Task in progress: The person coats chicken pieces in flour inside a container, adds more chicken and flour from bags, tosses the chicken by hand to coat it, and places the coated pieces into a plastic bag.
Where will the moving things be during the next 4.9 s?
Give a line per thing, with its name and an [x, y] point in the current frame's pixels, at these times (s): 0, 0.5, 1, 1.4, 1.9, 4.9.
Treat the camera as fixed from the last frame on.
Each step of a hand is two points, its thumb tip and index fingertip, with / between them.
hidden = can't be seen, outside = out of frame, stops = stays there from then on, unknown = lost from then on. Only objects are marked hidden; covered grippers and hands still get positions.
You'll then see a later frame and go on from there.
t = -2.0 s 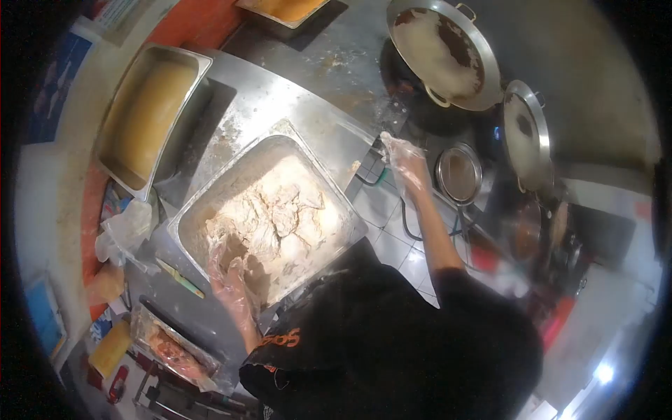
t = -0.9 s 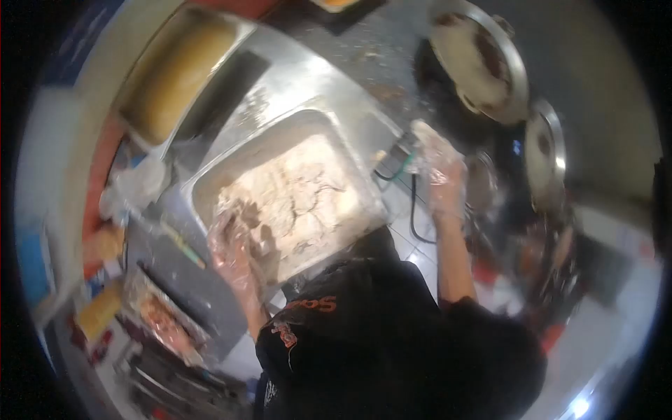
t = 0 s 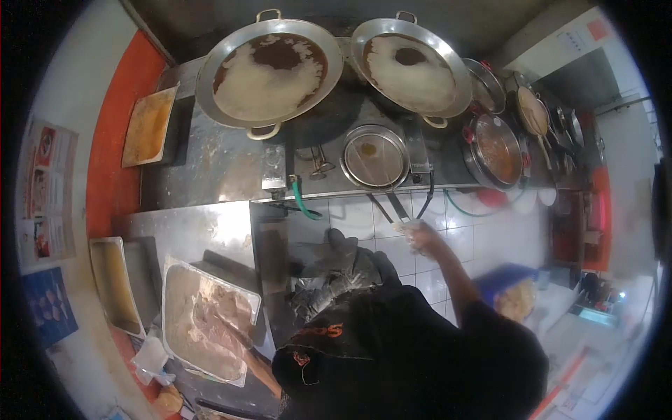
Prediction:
long-handled wire mesh strainer: [375, 160] [365, 119] [322, 28] [281, 68] [232, 81] [334, 109]
left hand: [211, 307]/[197, 303] [220, 276]/[201, 277] [219, 311]/[197, 313] [218, 316]/[199, 322] stops
right hand: [405, 236]/[398, 229] [397, 244]/[390, 230] [347, 73]/[353, 70] [286, 119]/[282, 111] [260, 127]/[263, 111] [381, 234]/[379, 222]

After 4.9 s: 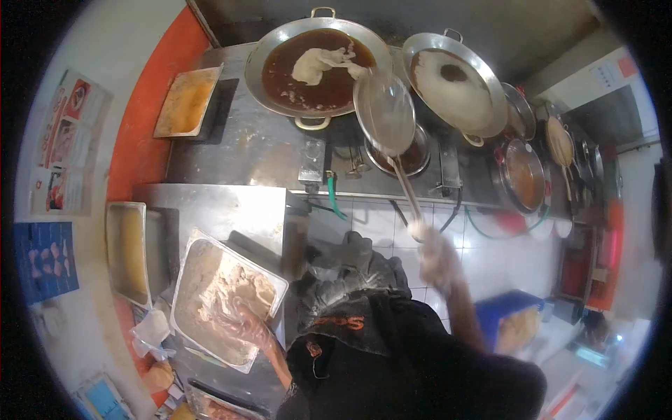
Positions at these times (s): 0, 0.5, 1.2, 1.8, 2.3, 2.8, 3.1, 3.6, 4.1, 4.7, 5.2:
long-handled wire mesh strainer: [384, 112] [360, 41] [279, 73] [292, 76] [424, 100] [404, 151] [409, 151] [394, 144] [374, 17] [307, 76] [282, 82]
right hand: [419, 237]/[417, 225] [394, 91]/[395, 91] [322, 122]/[327, 106] [360, 128]/[356, 131] [438, 208]/[446, 191] [432, 238]/[434, 229] [431, 243]/[434, 228] [413, 258]/[407, 257] [404, 77]/[409, 67] [348, 123]/[347, 111] [343, 117]/[342, 120]

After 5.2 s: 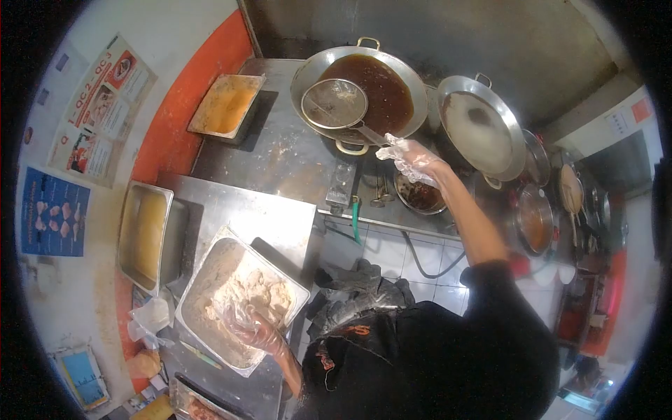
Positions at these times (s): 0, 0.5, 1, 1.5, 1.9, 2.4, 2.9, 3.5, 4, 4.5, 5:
long-handled wire mesh strainer: [335, 104] [410, 63] [361, 87] [331, 82] [402, 61] [370, 101] [332, 102] [411, 125] [431, 172] [425, 184] [425, 184]
left hand: [247, 308]/[229, 308] [246, 309]/[226, 309] [247, 307]/[227, 308] [246, 308]/[225, 310] [246, 310]/[225, 311] [246, 309]/[226, 309] [248, 308]/[231, 307] [248, 310]/[230, 309] [253, 308]/[230, 310] [257, 303]/[234, 304] [262, 301]/[244, 298]
right hand: [387, 147]/[383, 150] [426, 118]/[430, 110] [369, 134]/[365, 133] [350, 121]/[349, 119] [424, 118]/[426, 114] [392, 148]/[391, 139] [370, 156]/[376, 141] [448, 217]/[442, 211] [455, 265]/[451, 258] [471, 244]/[464, 243] [456, 231]/[456, 232]

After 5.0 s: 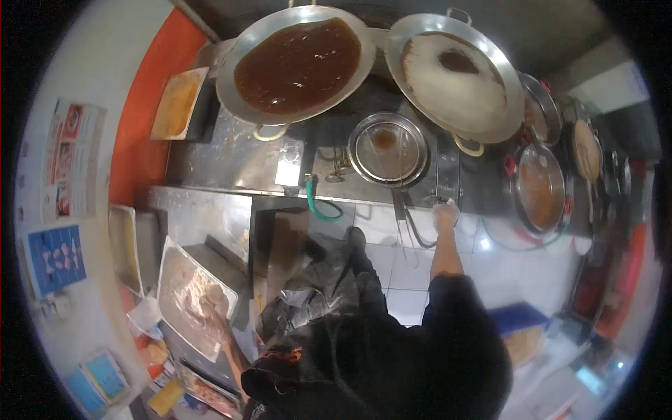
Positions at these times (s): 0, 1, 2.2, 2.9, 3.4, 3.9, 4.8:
long-handled wire mesh strainer: [390, 150] [354, 154] [259, 74] [283, 40] [300, 65] [252, 95] [298, 72]
left hand: [203, 301]/[189, 298] [201, 307]/[188, 306] [188, 309]/[177, 311] stops
right hand: [439, 202]/[441, 202] [376, 269]/[371, 262] [282, 123]/[289, 116] [319, 89]/[335, 73] [342, 108]/[345, 110] [305, 146]/[310, 135] [350, 112]/[356, 114]

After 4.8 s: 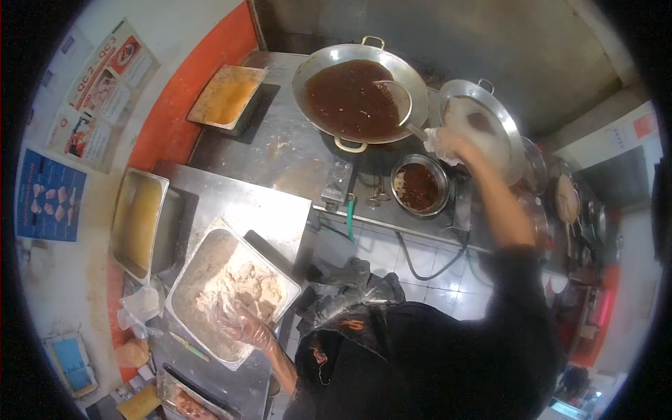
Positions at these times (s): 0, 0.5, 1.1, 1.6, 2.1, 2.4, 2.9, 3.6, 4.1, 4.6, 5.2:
long-handled wire mesh strainer: [390, 104] [357, 111] [411, 67] [355, 81] [332, 93] [385, 110] [431, 198] [405, 191] stops
flour-coated chicken piece: hidden hidden hidden hidden hidden hidden hidden hidden [229, 289] [225, 210] [318, 115]
left hand: [238, 305]/[218, 303] [236, 304]/[218, 302] [235, 304]/[218, 303] [233, 302]/[215, 302] [236, 306]/[219, 303] [238, 305]/[218, 302] [240, 303]/[224, 298] [221, 318]/[209, 309] [232, 323]/[221, 317] [226, 319]/[210, 315] [229, 323]/[217, 318]
right hand: [429, 146]/[431, 148] [418, 158]/[414, 148] [436, 116]/[438, 108] [370, 130]/[367, 131] [367, 139]/[366, 133] [443, 182]/[436, 170] [478, 254]/[469, 256] [242, 293]/[237, 278] [236, 285]/[234, 275] [232, 194]/[245, 176] [313, 98]/[322, 87]

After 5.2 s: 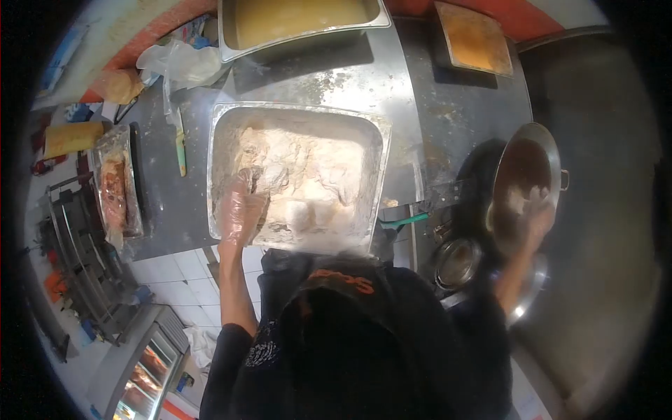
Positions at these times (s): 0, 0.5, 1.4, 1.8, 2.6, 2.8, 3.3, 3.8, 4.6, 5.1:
flour-coated chicken piece: [273, 176] [277, 170] [519, 191] [517, 199] hidden hidden hidden hidden hidden hidden
flour-coated chicken piece: [334, 181] [334, 181] [334, 181] [334, 181] [330, 185] [388, 197] [507, 206] hidden hidden hidden
flour-coated chicken piece: hidden hidden hidden [286, 158] [286, 158] [286, 158] [286, 158] [286, 158] [302, 167] [375, 157]
left hand: [260, 196]/[252, 175] [258, 193]/[251, 173] [264, 172]/[252, 153] [257, 173]/[258, 174] [264, 180]/[258, 167] [261, 174]/[263, 177] [268, 175]/[262, 154] [258, 163]/[258, 162] [259, 175]/[254, 167] [269, 170]/[254, 143]
right hand: [534, 189]/[541, 188] [283, 189]/[270, 175] [519, 188]/[524, 188] [407, 185]/[406, 165] [321, 198]/[318, 185] [403, 215]/[409, 186] [527, 212]/[531, 214] [438, 175]/[444, 157] [310, 178]/[316, 162] [409, 181]/[424, 149]

